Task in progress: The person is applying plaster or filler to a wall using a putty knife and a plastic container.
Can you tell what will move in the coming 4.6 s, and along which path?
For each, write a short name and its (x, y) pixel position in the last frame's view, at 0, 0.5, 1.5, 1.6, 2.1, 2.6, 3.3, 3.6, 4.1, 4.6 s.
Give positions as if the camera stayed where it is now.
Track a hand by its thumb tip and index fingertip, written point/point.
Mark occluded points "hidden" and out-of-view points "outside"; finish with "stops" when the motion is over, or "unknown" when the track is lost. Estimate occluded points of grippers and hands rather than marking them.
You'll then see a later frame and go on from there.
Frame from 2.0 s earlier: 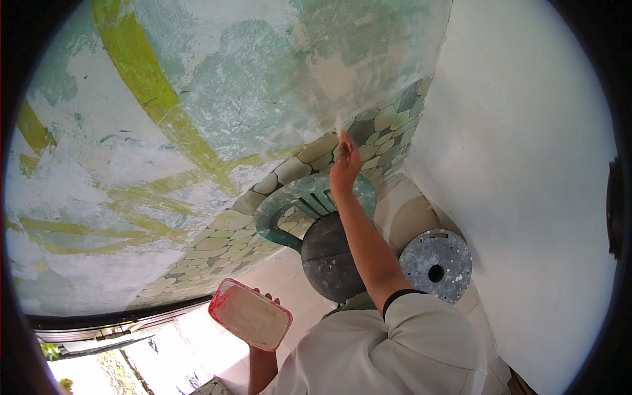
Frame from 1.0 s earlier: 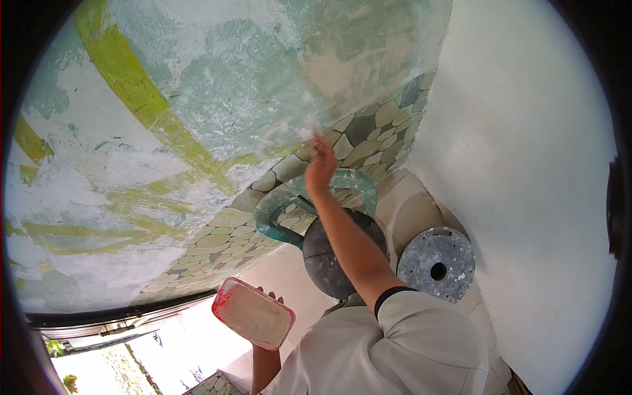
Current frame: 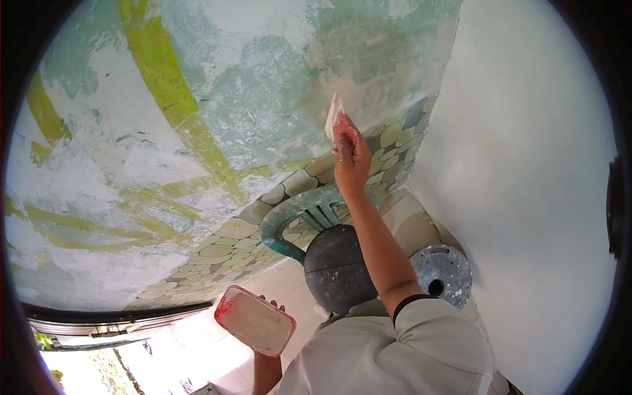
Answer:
red plastic filler container: (255, 320) (242, 321) (221, 327) (222, 328) (215, 329) (215, 329) (210, 335) (212, 332) (208, 336) (207, 338)
red putty knife: (339, 122) (276, 113) (250, 164) (286, 148) (257, 170) (232, 184) (228, 204) (248, 186) (268, 181) (216, 215)
left hand: (239, 325)/(251, 298) (224, 325)/(237, 300) (208, 335)/(219, 309) (209, 335)/(220, 310) (202, 337)/(214, 311) (200, 337)/(211, 312) (196, 343)/(205, 319) (198, 338)/(210, 317) (193, 342)/(203, 320) (192, 344)/(201, 321)
right hand: (344, 136)/(345, 120) (271, 132)/(276, 107) (261, 173)/(257, 157) (285, 158)/(285, 142) (263, 178)/(264, 162) (239, 194)/(237, 181) (235, 216)/(231, 203) (246, 202)/(246, 187) (267, 198)/(269, 183) (221, 224)/(219, 212)

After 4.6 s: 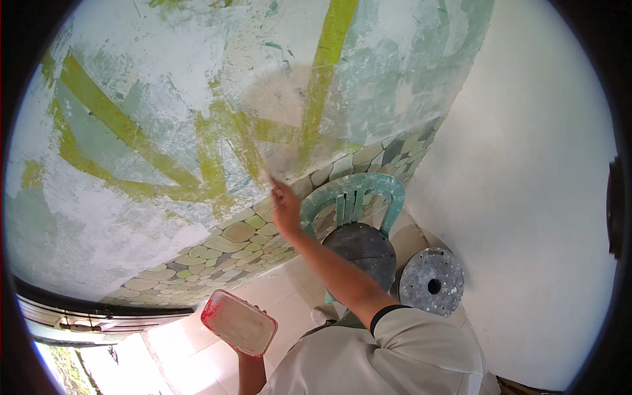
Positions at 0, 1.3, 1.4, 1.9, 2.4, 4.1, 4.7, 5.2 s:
red plastic filler container: (240, 323) (236, 325) (234, 327) (234, 324) (238, 324) (238, 308) (238, 318) (231, 323)
red putty knife: (272, 180) (287, 148) (268, 156) (285, 115) (298, 107) (242, 283) (233, 322) (241, 324)
left hand: (220, 332)/(232, 303) (217, 336)/(227, 308) (215, 335)/(226, 309) (217, 335)/(227, 306) (221, 330)/(231, 305) (208, 313)/(218, 288) (198, 329)/(209, 299) (198, 328)/(204, 302)
right hand: (276, 190)/(275, 178) (294, 157)/(293, 146) (284, 159)/(280, 147) (290, 128)/(290, 110) (300, 123)/(299, 111) (252, 273)/(245, 264) (249, 328)/(236, 320) (254, 329)/(246, 319)

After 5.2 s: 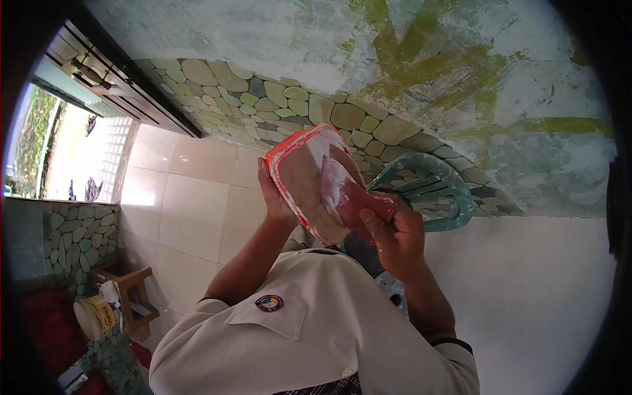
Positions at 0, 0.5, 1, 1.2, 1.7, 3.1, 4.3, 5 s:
red plastic filler container: (311, 184) (306, 175) (315, 168) (319, 171) (345, 170) (420, 197) (312, 135) (299, 126)
red putty knife: (354, 199) (354, 203) (369, 199) (376, 196) (401, 193) (462, 228) (441, 178) (476, 116)
left hand: (268, 158)/(301, 140) (254, 154)/(295, 136) (267, 157)/(304, 138) (275, 160)/(307, 140) (314, 150)/(347, 141) (419, 160)/(439, 175) (302, 111)/(332, 119) (285, 103)/(312, 109)
right hand: (365, 215)/(366, 200) (367, 219)/(367, 204) (393, 209)/(390, 195) (400, 205)/(396, 190) (422, 209)/(418, 195) (463, 247)/(468, 237) (446, 186)/(450, 185) (461, 129)/(477, 123)

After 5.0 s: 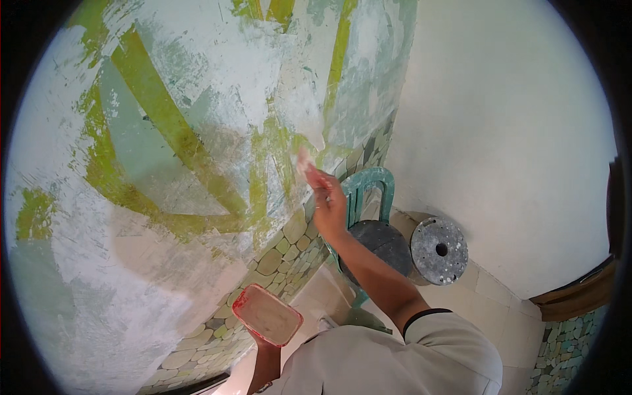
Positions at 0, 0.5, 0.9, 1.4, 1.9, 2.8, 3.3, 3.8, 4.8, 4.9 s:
red plastic filler container: (268, 315) (263, 317) (265, 301) (275, 299) (276, 300) (275, 316) (274, 315) (275, 313) (277, 309) (279, 305)
red putty knife: (307, 166) (331, 144) (293, 163) (341, 126) (312, 170) (338, 213) (337, 212) (334, 211) (331, 159) (315, 163)
left hand: (242, 318)/(256, 299) (242, 327)/(256, 303) (249, 316)/(263, 289) (258, 307)/(271, 278) (262, 310)/(269, 282) (261, 317)/(269, 296) (260, 314)/(268, 294) unknown
right hand: (315, 185)/(315, 169) (337, 152)/(335, 146) (306, 177)/(302, 166) (340, 132)/(336, 125) (322, 173)/(317, 165) (345, 210)/(342, 208) (345, 210)/(343, 208) (342, 210)/(339, 208) (334, 170)/(333, 163) (315, 174)/(317, 162)

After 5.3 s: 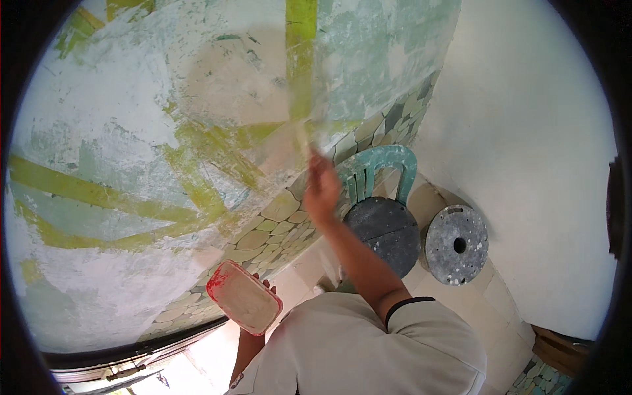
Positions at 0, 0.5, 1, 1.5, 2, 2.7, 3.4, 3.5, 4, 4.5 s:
red plastic filler container: (245, 297) (245, 299) (244, 304) (248, 302) (240, 310) (220, 313) (214, 317) (214, 317) (220, 318) (232, 311)
red putty knife: (309, 150) (243, 194) (284, 152) (328, 113) (277, 194) (255, 209) (260, 216) (291, 194) (319, 151) (350, 139)
left hand: (232, 296)/(248, 276) (232, 298)/(247, 277) (230, 306)/(244, 282) (234, 304)/(248, 281) (227, 310)/(244, 287) (207, 312)/(225, 293) (203, 314)/(221, 297) (201, 315)/(219, 296) (206, 318)/(221, 296) (214, 310)/(234, 286)
right hand: (312, 166)/(310, 151) (262, 211)/(254, 194) (293, 170)/(290, 155) (327, 135)/(327, 119) (288, 205)/(283, 193) (273, 218)/(269, 207) (268, 228)/(265, 214) (298, 206)/(297, 194) (313, 165)/(318, 151) (342, 153)/(348, 138)

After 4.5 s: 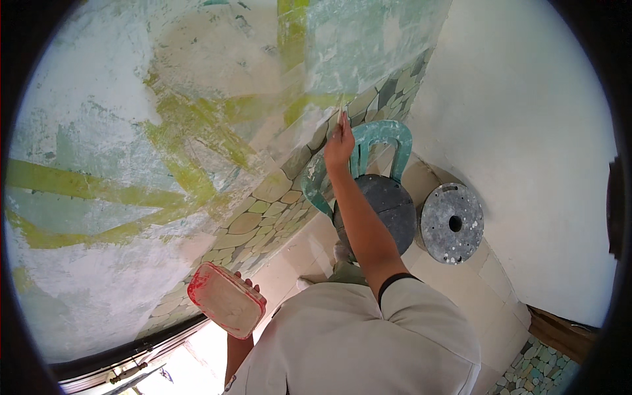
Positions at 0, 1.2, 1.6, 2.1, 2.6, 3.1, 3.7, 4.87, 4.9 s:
red plastic filler container: (227, 300) (235, 300) (236, 294) (233, 299) (229, 300) (231, 291) (229, 296) (198, 319) (197, 320)
red putty knife: (342, 115) (298, 152) (326, 129) (285, 150) (369, 101) (338, 109) (337, 94) (221, 195) (217, 201)
left hand: (209, 301)/(227, 274) (220, 299)/(239, 274) (218, 294)/(237, 267) (215, 300)/(231, 274) (209, 296)/(227, 269) (208, 287)/(230, 260) (209, 300)/(229, 272) (184, 318)/(199, 296) (183, 320)/(198, 298)
right hand: (334, 129)/(340, 113) (303, 162)/(297, 151) (332, 141)/(330, 129) (293, 164)/(287, 151) (368, 110)/(368, 100) (341, 125)/(341, 112) (342, 107)/(339, 97) (228, 208)/(229, 187) (226, 216)/(224, 196)

